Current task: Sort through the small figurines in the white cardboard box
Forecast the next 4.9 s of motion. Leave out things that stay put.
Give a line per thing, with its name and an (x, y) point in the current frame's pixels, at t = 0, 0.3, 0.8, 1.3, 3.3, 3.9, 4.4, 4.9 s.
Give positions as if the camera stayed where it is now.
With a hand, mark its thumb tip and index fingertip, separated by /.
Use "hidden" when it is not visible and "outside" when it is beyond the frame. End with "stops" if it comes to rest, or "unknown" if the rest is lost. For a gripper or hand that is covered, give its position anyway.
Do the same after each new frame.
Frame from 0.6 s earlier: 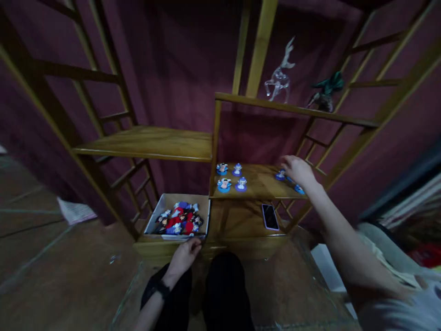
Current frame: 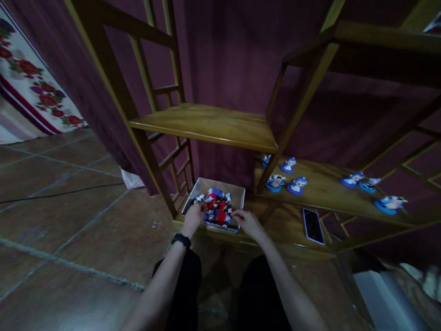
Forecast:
left hand: (207, 210)/(207, 209) (211, 217)/(213, 212) (205, 195)/(202, 191) (208, 196)/(204, 192) (219, 206)/(225, 190) (224, 204)/(221, 195) (224, 200)/(223, 192) (217, 191)/(218, 194)
right hand: (234, 216)/(229, 216) (230, 210)/(226, 210) (217, 212)/(213, 212) (204, 219)/(206, 213) (226, 197)/(226, 197) (228, 196)/(227, 196) stops

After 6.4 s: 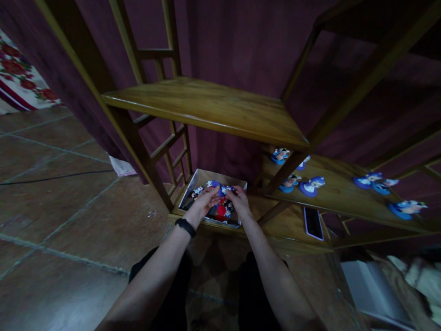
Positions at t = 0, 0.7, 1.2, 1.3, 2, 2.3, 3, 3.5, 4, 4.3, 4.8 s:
small purple and white duck figurine: (225, 189) (225, 191) (226, 189) (226, 189) (227, 189) (227, 189) (227, 191) (228, 191) (229, 192) (229, 192) (230, 196)
left hand: (220, 187)/(220, 190) (223, 192)/(220, 191) (225, 192)/(223, 189) (225, 191)/(223, 190) (223, 191)/(220, 190) (224, 191)/(223, 191) (223, 191)/(220, 190) (225, 194)/(223, 194) (226, 192)/(224, 189) (227, 194)/(225, 192) (227, 195)/(224, 195)

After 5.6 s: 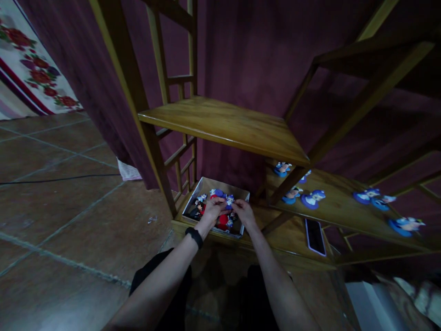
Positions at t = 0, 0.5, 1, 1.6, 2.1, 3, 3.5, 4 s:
left hand: (229, 203)/(225, 202) (232, 210)/(234, 201) (231, 213)/(230, 204) (233, 210)/(232, 203) (230, 207)/(231, 201) (227, 214)/(233, 208) (227, 214)/(231, 210) (228, 206)/(228, 204)

